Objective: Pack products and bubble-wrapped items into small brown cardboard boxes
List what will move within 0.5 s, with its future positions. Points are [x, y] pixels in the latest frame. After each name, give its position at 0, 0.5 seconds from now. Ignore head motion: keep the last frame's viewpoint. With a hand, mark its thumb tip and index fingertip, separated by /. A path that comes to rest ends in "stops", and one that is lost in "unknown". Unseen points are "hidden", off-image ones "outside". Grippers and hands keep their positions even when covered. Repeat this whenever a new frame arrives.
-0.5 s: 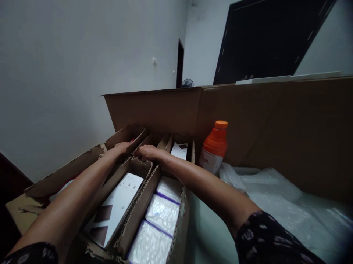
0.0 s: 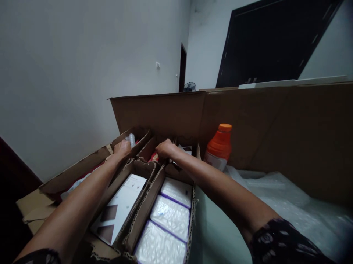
small bubble wrap piece: [131, 140] [127, 130]
left hand: [133, 150]/[129, 146] [128, 140]/[127, 141]

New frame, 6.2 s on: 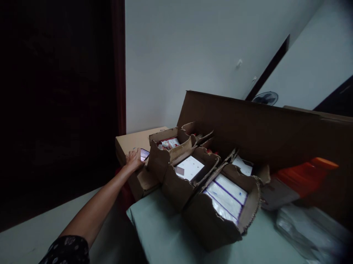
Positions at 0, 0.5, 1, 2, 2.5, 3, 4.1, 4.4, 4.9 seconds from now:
cardboard box of purple-edged tissue packs: [222, 205] [222, 205] [228, 217] outside outside outside outside outside outside
left hand: [145, 159]/[141, 152] [146, 164]/[146, 149] [243, 231]/[237, 221] outside outside outside outside outside outside

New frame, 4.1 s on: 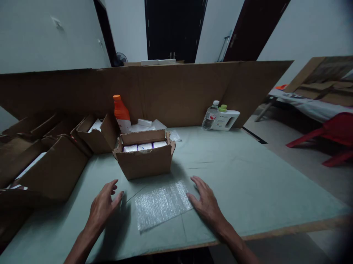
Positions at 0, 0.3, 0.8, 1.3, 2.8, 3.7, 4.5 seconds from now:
cardboard box of purple-edged tissue packs: [145, 154] [145, 154] [147, 154] [147, 153] [147, 153] [169, 155] [210, 158]
rectangular bubble wrap sheet: [163, 205] [166, 202] [164, 197] [161, 206] [147, 142] [169, 148] [214, 150]
left hand: [122, 191]/[120, 183] [147, 209]/[155, 205] [129, 170]/[124, 163] [141, 215]/[142, 214] [130, 143]/[130, 146] [148, 165]/[144, 155] [183, 171]/[174, 158]
right hand: [190, 192]/[189, 180] [166, 209]/[158, 201] [173, 165]/[170, 155] [181, 201]/[177, 199] [166, 134]/[162, 136] [188, 163]/[188, 154] [227, 175]/[241, 155]

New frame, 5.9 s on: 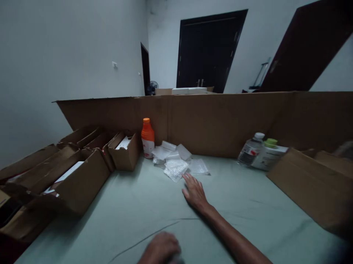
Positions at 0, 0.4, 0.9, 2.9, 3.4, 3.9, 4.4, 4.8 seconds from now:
cardboard box with white product carton: [125, 150] [126, 149] [122, 164] [168, 187] [165, 184] [164, 183] stops
long bubble wrap sheet: hidden hidden hidden hidden hidden hidden [198, 161] [208, 224]
clear bubble wrap sheet: hidden hidden hidden hidden hidden hidden [205, 160] [220, 229]
left hand: [165, 244]/[172, 233] [128, 151]/[127, 145] [119, 169]/[118, 170] [143, 210]/[139, 202] [141, 210]/[139, 204] [141, 207]/[140, 204] [142, 205]/[141, 199] [135, 225]/[133, 212]
right hand: [187, 189]/[183, 176] [177, 177]/[174, 177] [182, 174]/[178, 172] unknown

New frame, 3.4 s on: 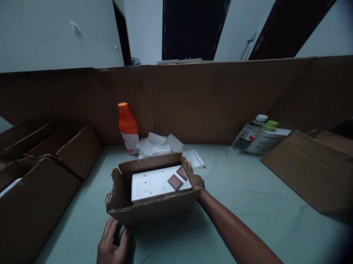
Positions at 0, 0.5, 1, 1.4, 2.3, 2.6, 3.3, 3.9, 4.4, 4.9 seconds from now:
long bubble wrap sheet: hidden hidden [195, 156] [214, 248] outside outside outside outside outside outside
clear bubble wrap sheet: hidden hidden [204, 154] [231, 253] outside outside outside outside outside outside
left hand: [125, 228]/[123, 218] [124, 224]/[124, 218] [125, 224]/[124, 213] outside/[111, 242] outside outside outside outside outside outside

